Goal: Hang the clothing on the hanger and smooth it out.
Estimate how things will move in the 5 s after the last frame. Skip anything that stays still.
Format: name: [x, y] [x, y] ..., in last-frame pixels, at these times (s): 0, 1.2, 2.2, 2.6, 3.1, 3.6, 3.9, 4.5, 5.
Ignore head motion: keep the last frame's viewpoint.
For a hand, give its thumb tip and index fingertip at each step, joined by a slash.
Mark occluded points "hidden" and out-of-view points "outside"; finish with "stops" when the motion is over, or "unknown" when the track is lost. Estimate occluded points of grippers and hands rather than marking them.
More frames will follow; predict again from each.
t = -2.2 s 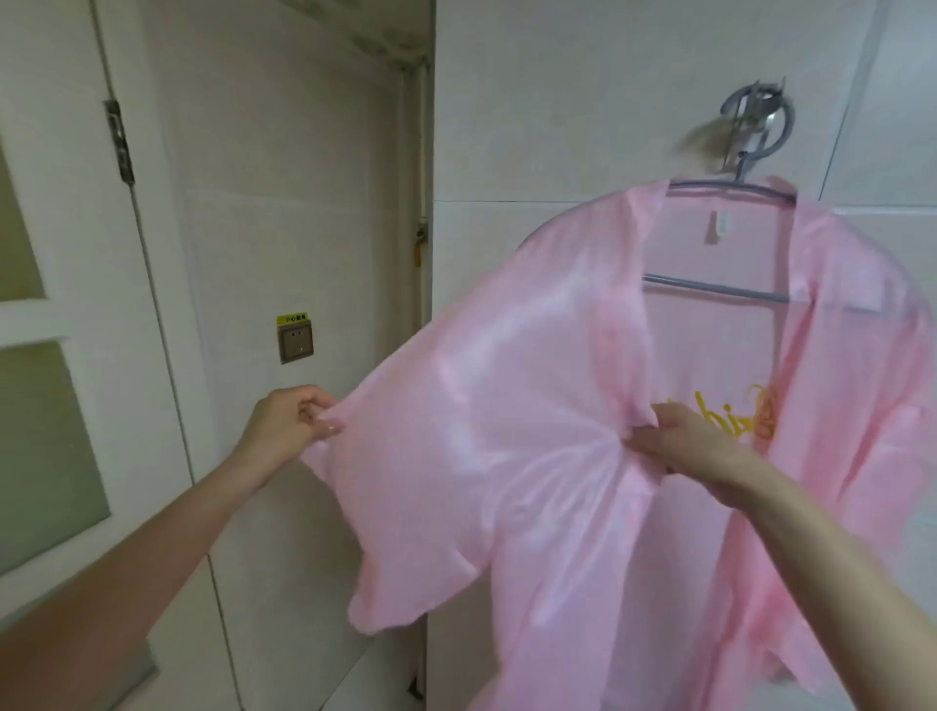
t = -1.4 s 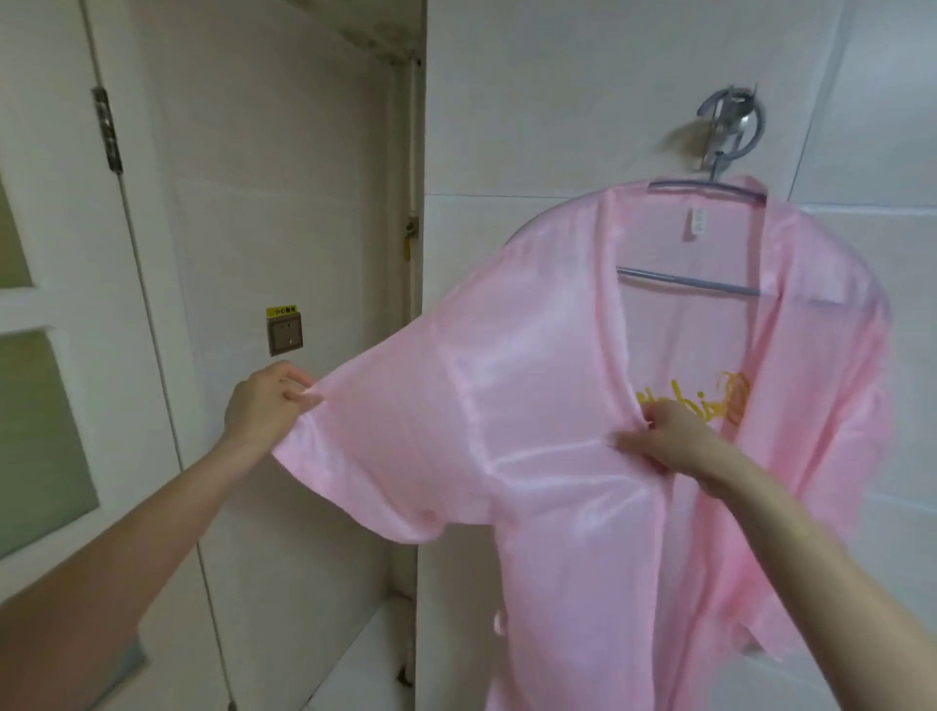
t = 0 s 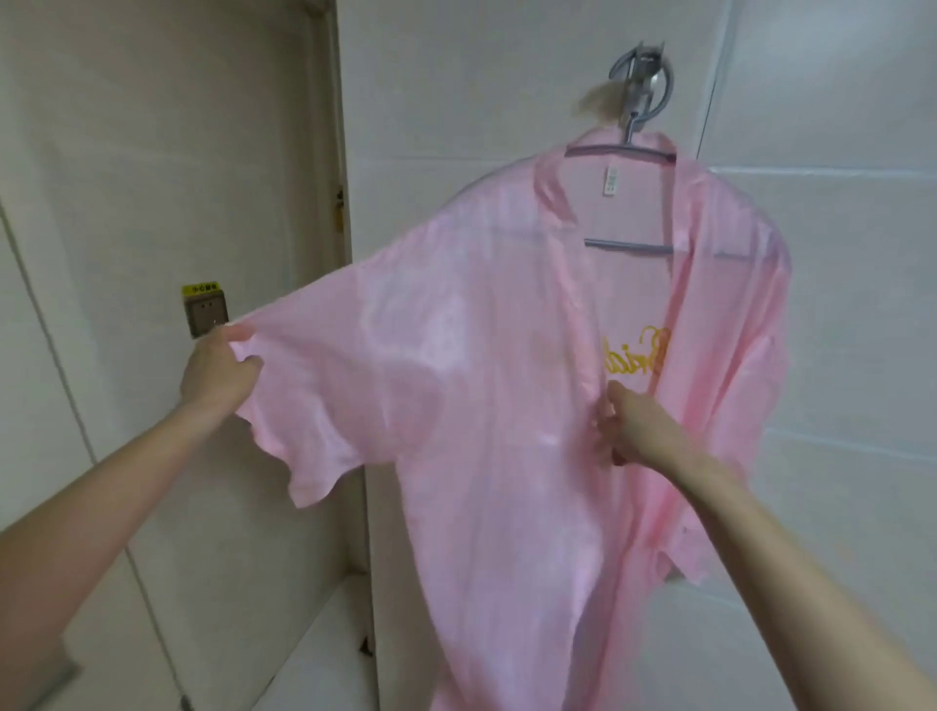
pink satin robe: [564, 418] [566, 408] [568, 415] [593, 406] [577, 408] [594, 405] [601, 417] [594, 420] [594, 422]
left hand: [254, 359]/[248, 335] [291, 369]/[261, 356] [337, 390]/[289, 357] [443, 537]/[420, 534] [713, 341]/[707, 328] [666, 289]/[632, 290] [689, 379]/[662, 358] [651, 456]/[625, 442] [662, 400]/[642, 427]
right hand: [590, 444]/[592, 433] [563, 487]/[578, 498] [598, 453]/[606, 475] [744, 439]/[749, 437] [772, 412]/[791, 405] [913, 407]/[897, 386] [887, 457]/[918, 439] [932, 519]/outside outside

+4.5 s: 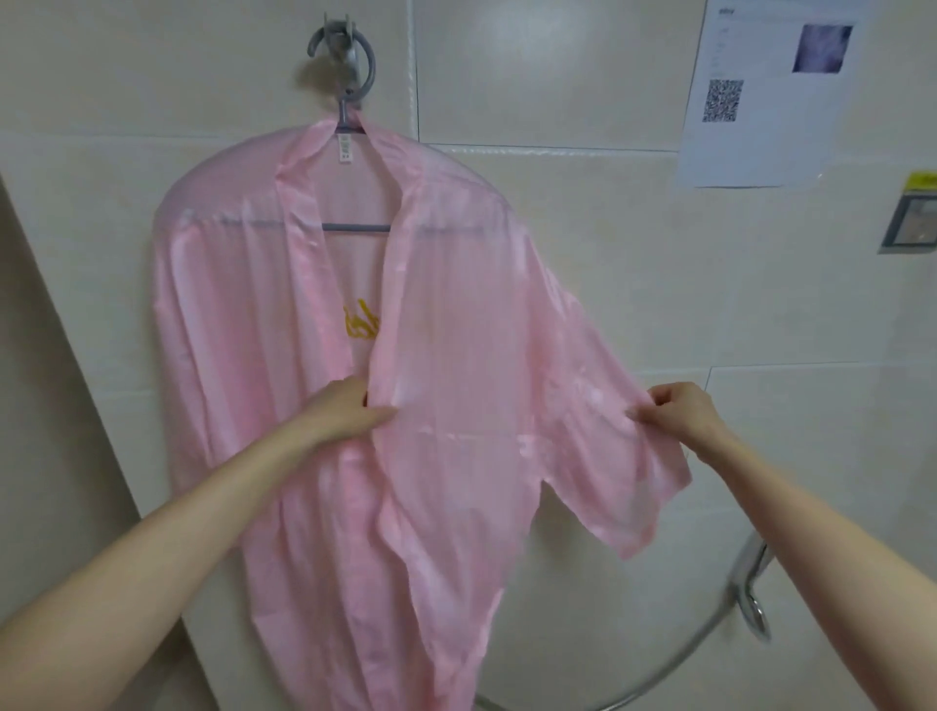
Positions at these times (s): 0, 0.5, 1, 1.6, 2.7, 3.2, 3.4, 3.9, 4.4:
pink satin robe: [381, 403] [380, 405] [377, 395] [384, 391] [375, 388] stops
left hand: [422, 426]/[406, 418] [419, 372]/[414, 401] [461, 387]/[477, 400] [516, 405]/[523, 406] [509, 442]/[517, 427] [512, 417]/[522, 410] [505, 416]/[511, 409] [501, 409]/[497, 400] [494, 409]/[486, 401]
right hand: [630, 417]/[653, 426] [650, 416]/[658, 427] [634, 418]/[626, 452] [667, 451]/[636, 450] [642, 467]/[644, 467] [559, 510]/[542, 519] [603, 488]/[620, 489] [633, 467]/[619, 462] [656, 446]/[644, 438]

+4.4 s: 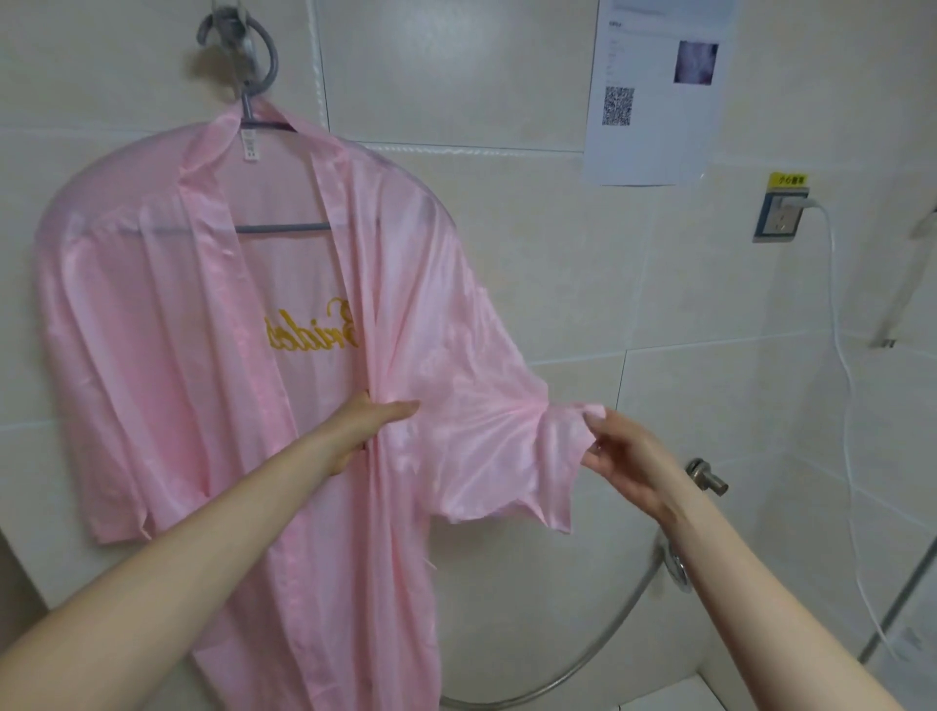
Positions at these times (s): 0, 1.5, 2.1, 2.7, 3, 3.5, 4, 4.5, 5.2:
left hand: [427, 406]/[419, 399] [319, 418]/[319, 413] [341, 421]/[345, 417] [341, 423]/[344, 425] [349, 424]/[341, 419] [559, 454]/[532, 435] [459, 466]/[457, 468] [561, 560]/[589, 523] [285, 397]/[273, 414]
right hand: [581, 427]/[570, 421] [638, 434]/[627, 444] [596, 490]/[609, 479] [618, 465]/[617, 459] [681, 413]/[668, 423] [562, 435]/[572, 429] [582, 450]/[583, 444] [672, 425]/[635, 424] [630, 411]/[638, 425]

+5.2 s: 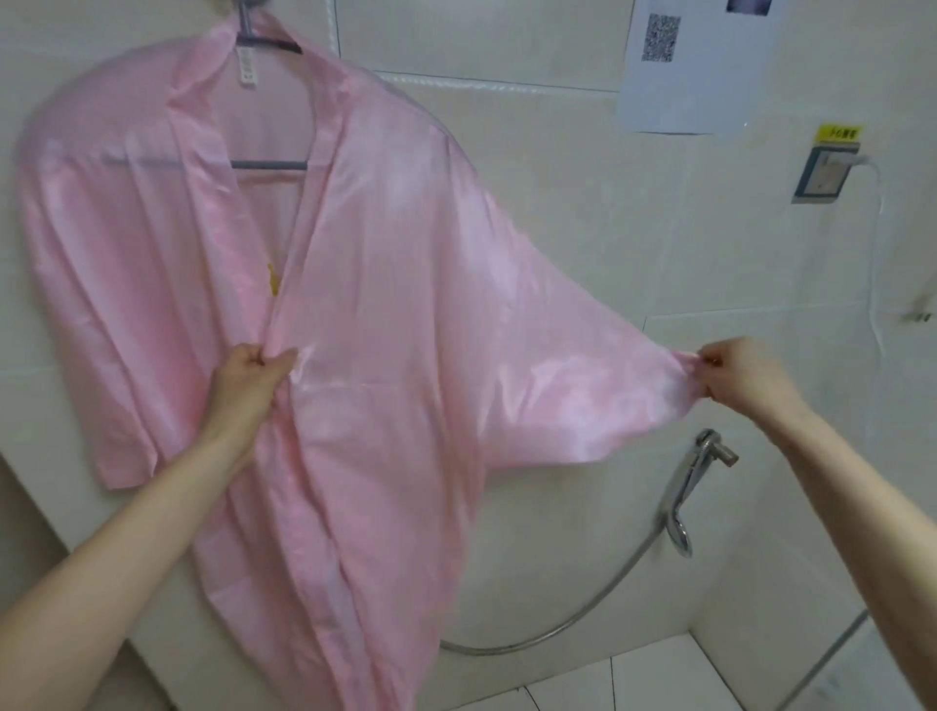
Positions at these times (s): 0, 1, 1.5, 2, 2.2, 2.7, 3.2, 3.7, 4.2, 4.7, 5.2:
pink satin robe: [307, 344] [304, 348] [289, 355] [290, 366] [298, 370] [281, 333] [294, 304] [290, 297] [285, 324] [297, 359] [306, 365]
left hand: [294, 350]/[281, 368] [325, 409]/[309, 416] [302, 428]/[310, 413] [278, 444]/[274, 440] [243, 434]/[238, 435] [55, 210]/[17, 180] [22, 87]/[47, 115] [70, 91]/[90, 93] [51, 63]/[86, 122] [58, 346]/[53, 325] [39, 395]/[29, 383]
right hand: [654, 376]/[661, 392] [650, 367]/[651, 378] [573, 374]/[562, 360] [442, 449]/[443, 431] [475, 413]/[489, 413] [437, 277]/[445, 235] [395, 103]/[399, 116] [404, 109]/[400, 97] [428, 144]/[437, 148] [432, 293]/[448, 261] [478, 321]/[473, 314]

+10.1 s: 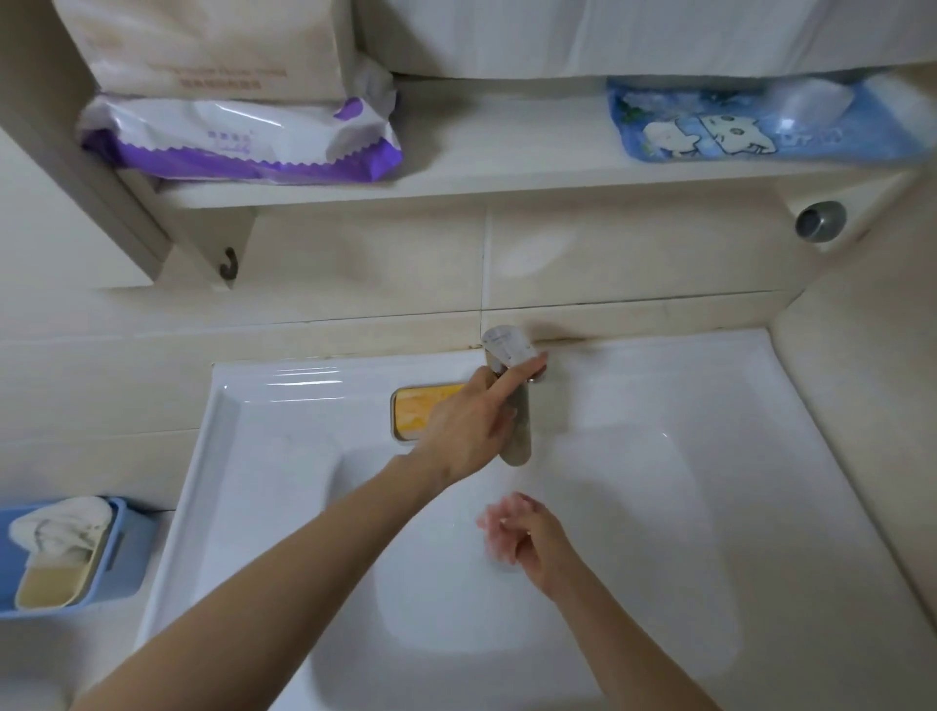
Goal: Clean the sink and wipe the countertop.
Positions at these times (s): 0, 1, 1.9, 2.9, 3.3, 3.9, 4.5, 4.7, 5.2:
pink and white striped cloth: [505, 525] [494, 486] [479, 542] [355, 525] [401, 539] [406, 434] [278, 433] [265, 470] [265, 584]
soap dish with yellow soap bar: [425, 410] [425, 410] [425, 410] [449, 408] [438, 409] [196, 515] [146, 559] [136, 566] [149, 560]
chrome faucet lever: [514, 350] [515, 350] [518, 372] stops
left hand: [508, 405]/[539, 352] [492, 404]/[535, 354] [391, 413]/[387, 408] [447, 450]/[442, 369] [430, 449]/[416, 387] [207, 577]/[168, 500] [159, 624]/[120, 544] [150, 632]/[107, 555] [165, 637]/[102, 546]
right hand: [500, 522]/[507, 521] [494, 484]/[497, 482] [490, 574]/[470, 545] [336, 514]/[352, 504] [399, 520]/[400, 536] [402, 423]/[416, 407] [310, 441]/[246, 428] [279, 469]/[227, 478] [232, 668]/[238, 645]

